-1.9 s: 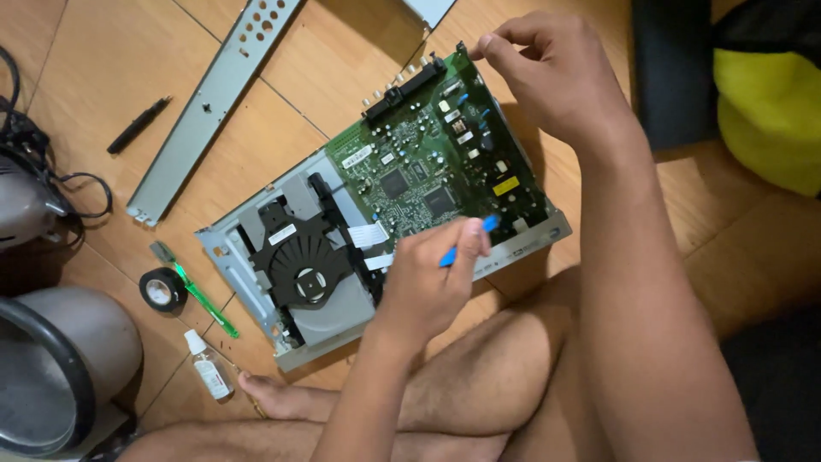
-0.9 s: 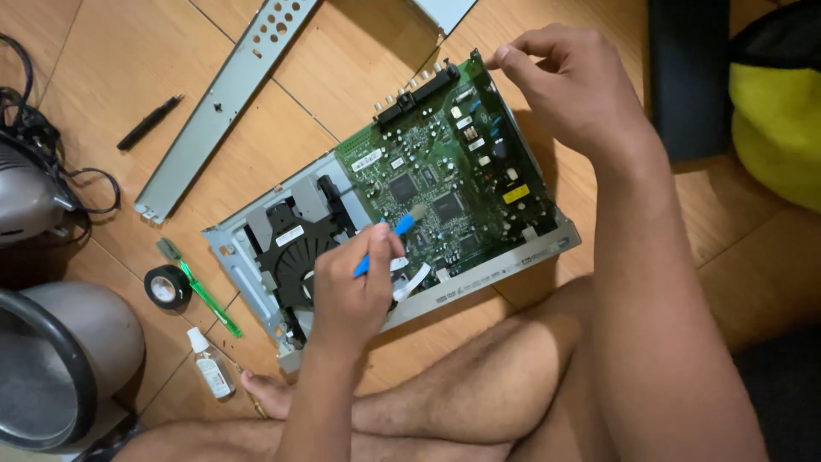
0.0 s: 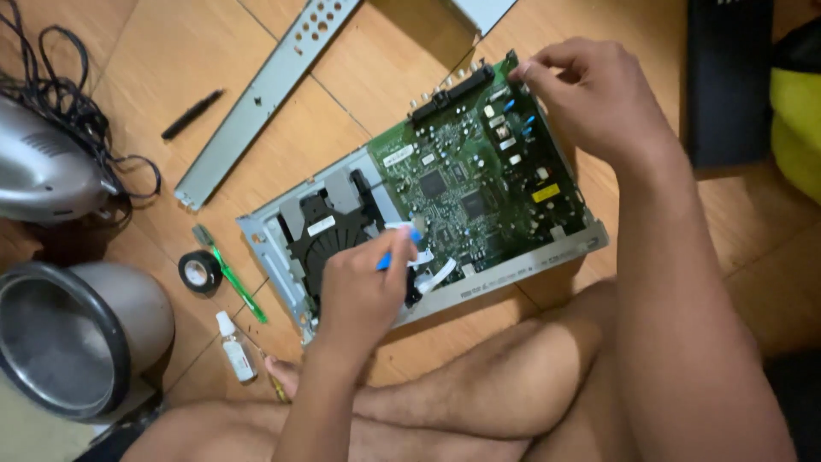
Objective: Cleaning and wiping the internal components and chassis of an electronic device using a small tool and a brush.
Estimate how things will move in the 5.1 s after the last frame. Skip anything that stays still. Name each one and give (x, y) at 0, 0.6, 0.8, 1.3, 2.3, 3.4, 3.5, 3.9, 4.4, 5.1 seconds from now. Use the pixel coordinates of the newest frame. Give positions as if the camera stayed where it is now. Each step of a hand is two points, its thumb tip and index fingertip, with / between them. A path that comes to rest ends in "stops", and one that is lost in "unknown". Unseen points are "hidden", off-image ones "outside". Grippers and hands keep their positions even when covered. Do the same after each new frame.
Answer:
small blue-handled brush: (402, 246) (424, 265) (418, 254) (380, 229) (411, 204) (380, 214) (371, 232) (389, 210) stops
left hand: (404, 239)/(409, 255) (421, 254)/(433, 280) (414, 244)/(428, 267) (407, 249)/(393, 247) (425, 227)/(427, 217) (389, 222)/(387, 205) (374, 239)/(380, 227) (403, 228)/(402, 218) (400, 227)/(396, 205) (400, 226)/(398, 205)
right hand: (526, 72)/(523, 77) (523, 74)/(522, 80) (524, 74)/(524, 79) (522, 75)/(528, 75) (515, 68)/(514, 76) (515, 69)/(516, 73) (516, 70)/(516, 67) (462, 220)/(449, 210) stops

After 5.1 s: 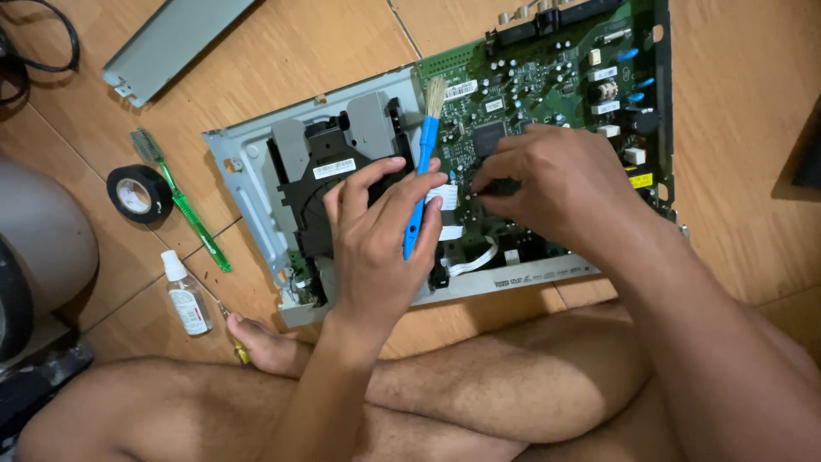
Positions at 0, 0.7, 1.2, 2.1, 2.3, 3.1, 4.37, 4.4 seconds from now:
small blue-handled brush: (422, 169) (421, 186) (495, 264) (440, 423) (423, 420) (335, 398) (377, 331) (380, 330)
left hand: (433, 200)/(442, 175) (441, 209)/(443, 178) (509, 259)/(516, 255) (454, 428)/(459, 427) (424, 436)/(434, 414) (339, 413)/(337, 380) (368, 347)/(369, 327) (368, 345)/(369, 326)
right hand: (494, 197)/(489, 187) (574, 161)/(559, 139) (598, 89)/(596, 85) (529, 217)/(537, 220) (500, 260)/(522, 252) (424, 358)/(432, 303) (454, 350)/(457, 296) (454, 343)/(459, 291)

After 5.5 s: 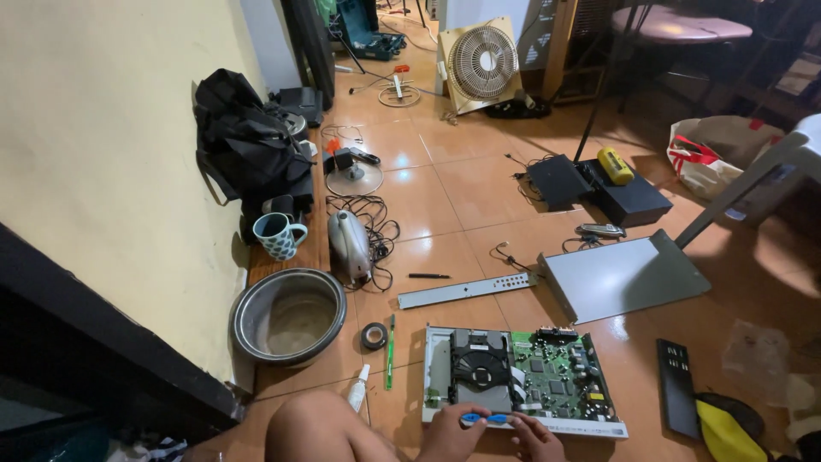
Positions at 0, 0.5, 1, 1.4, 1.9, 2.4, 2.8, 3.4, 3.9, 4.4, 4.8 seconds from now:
small blue-handled brush: (491, 418) (490, 419) (485, 430) (474, 418) (481, 421) (481, 426) (432, 408) (435, 400) (463, 415) stops
left hand: (481, 423)/(486, 417) (478, 421)/(483, 416) (476, 415)/(488, 431) (467, 404)/(468, 424) (474, 413)/(477, 422) (477, 418)/(476, 433) (440, 399)/(434, 411) (431, 389)/(426, 408) (458, 404)/(461, 413) stops

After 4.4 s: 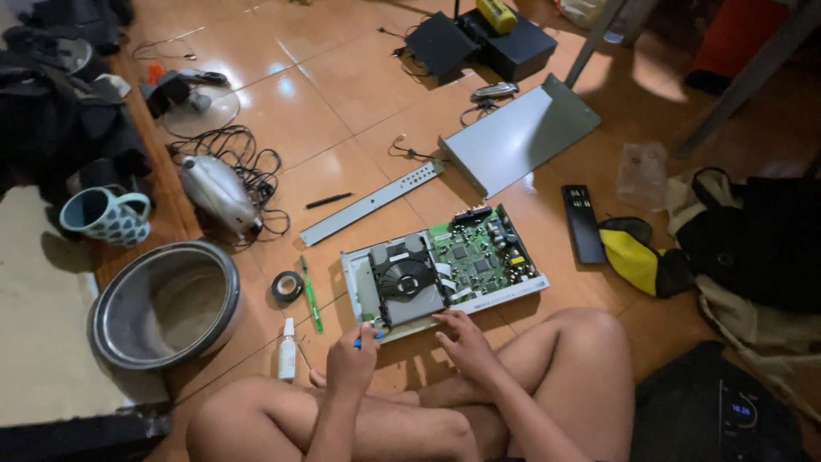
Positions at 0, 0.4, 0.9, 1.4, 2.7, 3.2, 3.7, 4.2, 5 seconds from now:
small blue-handled brush: (375, 336) (379, 337) (373, 333) (373, 336) (319, 330) (387, 336) (359, 337) (328, 352) (355, 353)
left hand: (366, 327)/(376, 336) (369, 329)/(380, 338) (375, 334)/(377, 330) (375, 338)/(381, 334) (313, 328)/(327, 322) (388, 335)/(391, 336) (356, 333)/(363, 341) (349, 372)/(336, 360) (391, 298)/(381, 302)
right hand: (440, 336)/(434, 319) (441, 337)/(435, 319) (431, 339)/(419, 318) (428, 340)/(421, 311) (424, 339)/(419, 319) (431, 337)/(426, 313) (433, 337)/(422, 318) (433, 333)/(431, 328) (435, 326)/(443, 300)

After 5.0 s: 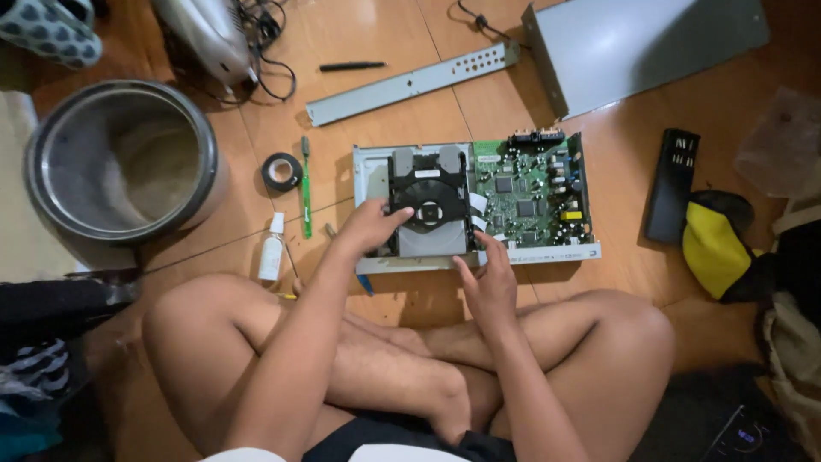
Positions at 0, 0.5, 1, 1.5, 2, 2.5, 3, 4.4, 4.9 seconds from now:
left hand: (412, 213)/(399, 211) (408, 210)/(398, 198) (408, 197)/(400, 186) (403, 187)/(398, 175) (396, 186)/(396, 176) (394, 186)/(391, 182) (392, 185)/(385, 182) (388, 186)/(381, 183) (383, 201)/(376, 200)
right hand: (455, 262)/(474, 235) (454, 264)/(473, 239) (468, 266)/(482, 232) (474, 262)/(480, 237) (472, 259)/(474, 246) (461, 259)/(468, 250) (460, 261)/(463, 256) (461, 260)/(461, 254) (480, 258)/(468, 251)

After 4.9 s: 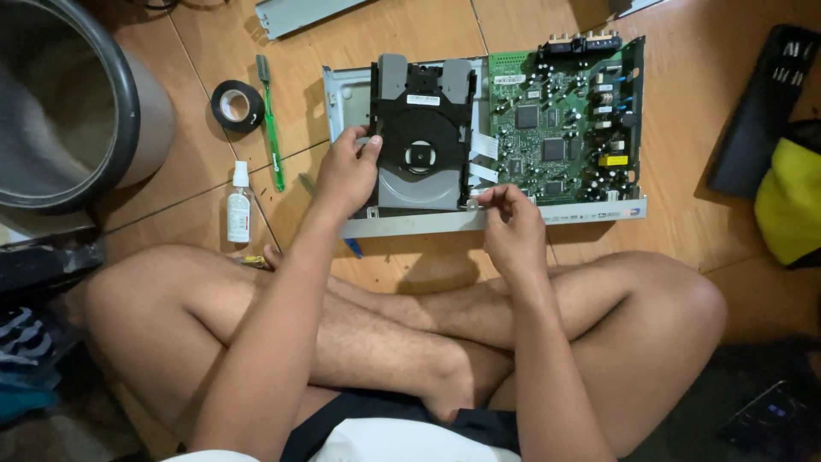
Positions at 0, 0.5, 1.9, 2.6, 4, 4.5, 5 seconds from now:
left hand: (373, 137)/(367, 133) (384, 150)/(369, 131) (372, 146)/(364, 139) (384, 145)/(362, 133) (383, 146)/(370, 130) (382, 155)/(361, 131) (383, 162)/(364, 144)
right hand: (494, 211)/(479, 203) (494, 207)/(480, 201) (483, 202)/(481, 190) (502, 202)/(499, 187) (477, 216)/(481, 196) (487, 204)/(494, 192) (482, 222)/(492, 191)

